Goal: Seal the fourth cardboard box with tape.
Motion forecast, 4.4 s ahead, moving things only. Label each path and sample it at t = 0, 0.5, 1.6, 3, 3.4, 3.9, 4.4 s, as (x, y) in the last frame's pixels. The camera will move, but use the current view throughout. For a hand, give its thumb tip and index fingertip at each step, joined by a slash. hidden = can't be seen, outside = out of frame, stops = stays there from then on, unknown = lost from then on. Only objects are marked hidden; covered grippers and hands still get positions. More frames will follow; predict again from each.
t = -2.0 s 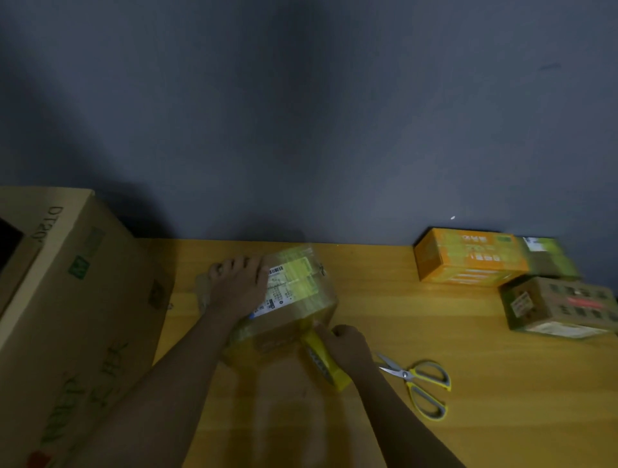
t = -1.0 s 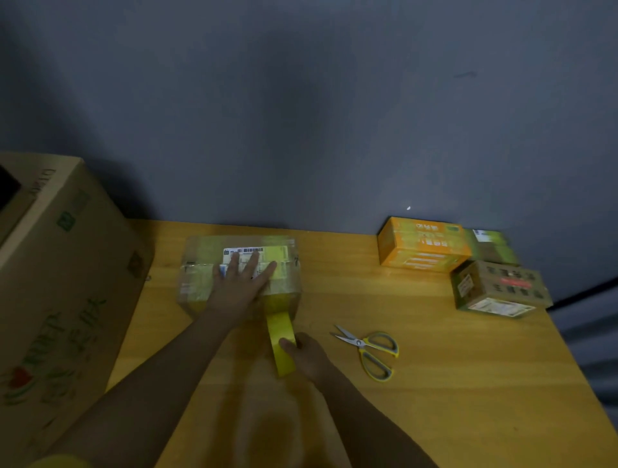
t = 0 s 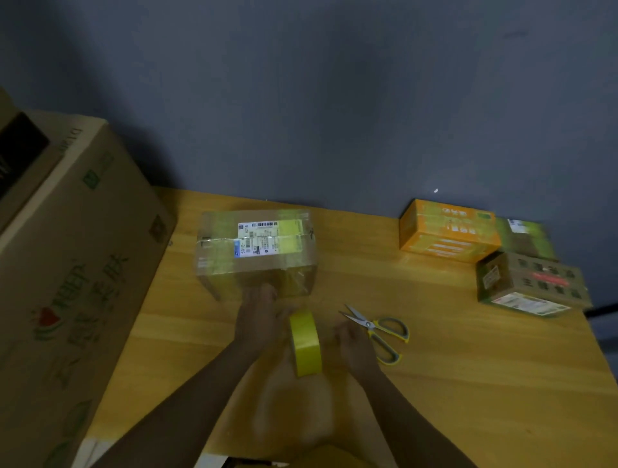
roll of yellowish packing tape: (305, 344) (304, 343) (305, 343) (344, 351) (399, 359) (459, 360) (449, 360)
yellow-handled scissors: (378, 331) (369, 328) (335, 300) (366, 329) stops
left hand: (296, 300)/(276, 300) (301, 320)/(289, 308) (303, 326)/(297, 313) (358, 319)/(357, 322) (396, 325)/(401, 330) (389, 319)/(407, 293) (269, 224)/(266, 218)
right hand: (339, 326)/(334, 338) (368, 330)/(379, 324) (335, 300)/(347, 293) (345, 349)/(364, 322) (407, 343)/(412, 327) (432, 348)/(439, 327) (332, 241)/(327, 230)

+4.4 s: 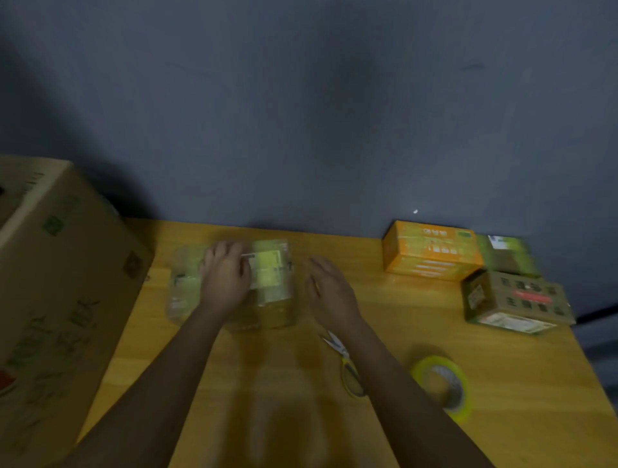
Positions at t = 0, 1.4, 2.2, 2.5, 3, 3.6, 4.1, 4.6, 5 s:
cardboard box with white shipping label: (234, 285) (274, 312) (267, 313) stops
roll of yellowish packing tape: (441, 388) (441, 388) (441, 388) (437, 384) (432, 386) (451, 380) (372, 334) (340, 352) (345, 342)
left hand: (242, 258)/(240, 251) (263, 259)/(258, 256) (283, 274)/(285, 250) (373, 337)/(380, 316) (393, 371)/(391, 359) (419, 344)/(418, 352) (307, 287)/(308, 297) (215, 294)/(217, 303) (212, 316)/(215, 324)
right hand: (307, 274)/(303, 261) (293, 256)/(287, 259) (352, 335)/(353, 321) (415, 398)/(428, 378) (421, 437)/(426, 418) (471, 402)/(466, 386) (379, 327)/(377, 328) (307, 313)/(340, 332) (306, 321)/(349, 331)

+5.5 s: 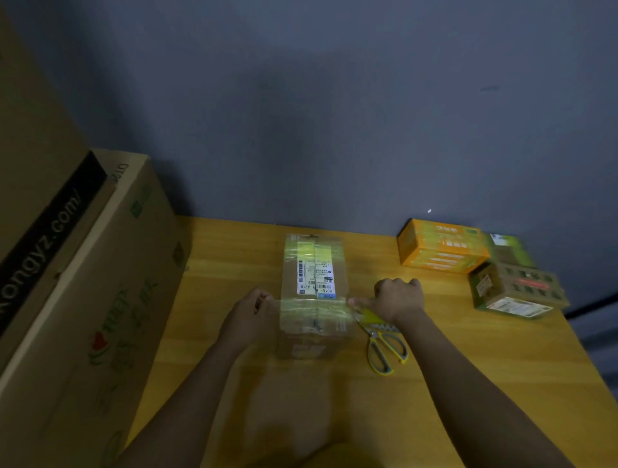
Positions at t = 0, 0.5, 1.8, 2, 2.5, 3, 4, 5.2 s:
cardboard box with white shipping label: (313, 295) (313, 293) (304, 281) (303, 283) (329, 300) (326, 302) (330, 302) (296, 294)
roll of yellowish packing tape: (379, 317) (375, 317) (353, 335) (353, 336) (322, 301) (420, 330) (396, 338) (317, 297)
left hand: (269, 296)/(271, 304) (275, 301)/(278, 308) (340, 308)/(310, 270) (331, 327)/(315, 273) (316, 332)/(300, 292) (305, 335)/(298, 293) (335, 300)/(313, 285) (298, 329)/(286, 290)
right hand: (349, 297)/(384, 305) (348, 300)/(378, 308) (352, 321)/(353, 332) (349, 313)/(366, 342) (304, 290)/(314, 294) (385, 316)/(418, 327) (372, 321)/(380, 323) (304, 287)/(305, 284)

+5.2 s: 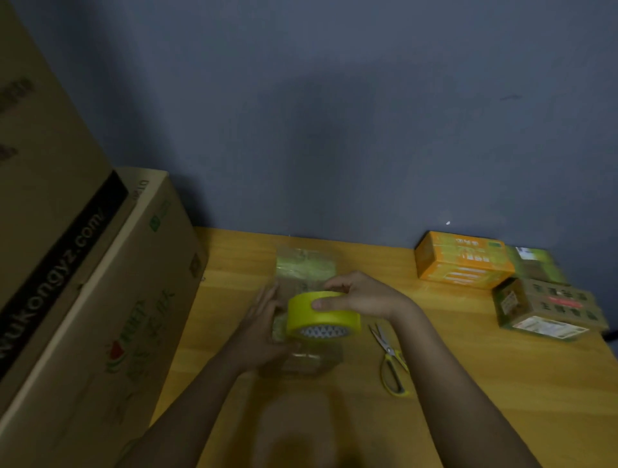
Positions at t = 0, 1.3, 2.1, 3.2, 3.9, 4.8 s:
cardboard box with white shipping label: (306, 309) (324, 315) (281, 304) (280, 308) (281, 306) (306, 298)
roll of yellowish packing tape: (323, 316) (365, 351) (292, 306) (352, 334) (352, 328) (369, 304)
left hand: (306, 345)/(295, 305) (334, 299)/(286, 278) (244, 285)/(240, 298) (248, 310)/(239, 303) (249, 309)/(240, 302) (266, 304)/(270, 310)
right hand: (311, 304)/(313, 300) (345, 343)/(351, 319) (264, 287)/(278, 286) (326, 317)/(357, 323) (327, 312)/(348, 315) (344, 299)/(338, 289)

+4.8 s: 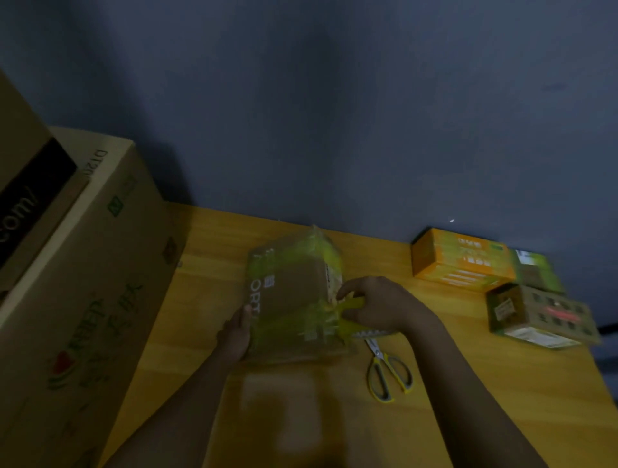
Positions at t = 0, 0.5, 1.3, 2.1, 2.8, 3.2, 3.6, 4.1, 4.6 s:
cardboard box with white shipping label: (294, 296) (271, 288) (261, 294) (269, 288) (294, 281) (302, 280) (308, 273) (315, 278) (310, 274)
roll of yellowish packing tape: (368, 319) (290, 304) (278, 306) (329, 325) (315, 361) (302, 363) (306, 352) (316, 355) (310, 356)
yellow-handled scissors: (384, 366) (384, 366) (384, 366) (384, 366) (384, 366) (384, 366) (384, 359) (384, 365) (363, 328)
left hand: (248, 303)/(253, 307) (250, 273)/(251, 274) (238, 276)/(234, 266) (244, 276)/(238, 263) (309, 303)/(274, 261) (307, 297)/(287, 247) (305, 302)/(286, 276) (317, 313)/(283, 295) (316, 363)/(283, 295)
right hand: (339, 311)/(332, 296) (248, 292)/(251, 281) (251, 275)/(276, 284) (311, 303)/(327, 311) (316, 340)/(312, 347) (297, 331)/(301, 352) (361, 356)/(362, 359) (376, 363)/(390, 364) (362, 333)/(365, 307)

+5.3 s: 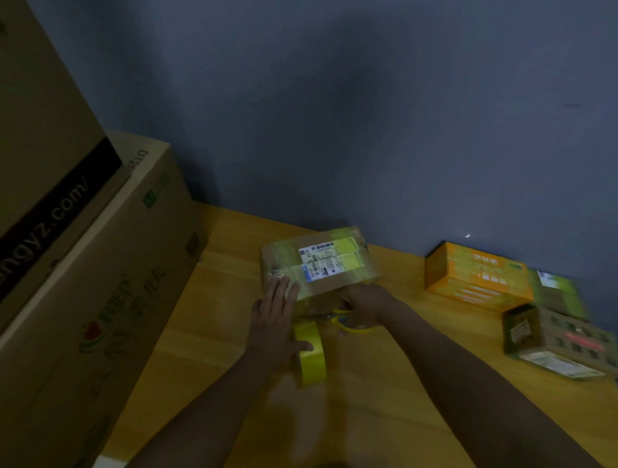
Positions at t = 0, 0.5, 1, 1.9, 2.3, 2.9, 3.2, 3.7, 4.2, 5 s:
cardboard box with white shipping label: (320, 271) (320, 271) (320, 272) (318, 275) (315, 272) (306, 263) (290, 259) (290, 257) (290, 251) (294, 260)
roll of yellowish packing tape: (310, 352) (311, 351) (314, 353) (345, 363) stops
yellow-handled scissors: (337, 317) (377, 342) (384, 348) stops
left hand: (319, 362)/(292, 291) (323, 341)/(292, 288) (313, 342)/(287, 291) (291, 278)/(298, 258) (290, 276)/(299, 258) (292, 282)/(295, 259) (274, 259)/(273, 252) (275, 253)/(264, 248) (274, 257)/(277, 267) (273, 262)/(274, 259)
right hand: (340, 318)/(352, 311) (381, 350)/(387, 346) (318, 340)/(318, 332) (306, 310)/(306, 313) (302, 301)/(325, 297) (310, 296)/(297, 294) (317, 292)/(321, 277) (306, 271)/(327, 256) (309, 273)/(291, 272) (287, 294)/(298, 267)

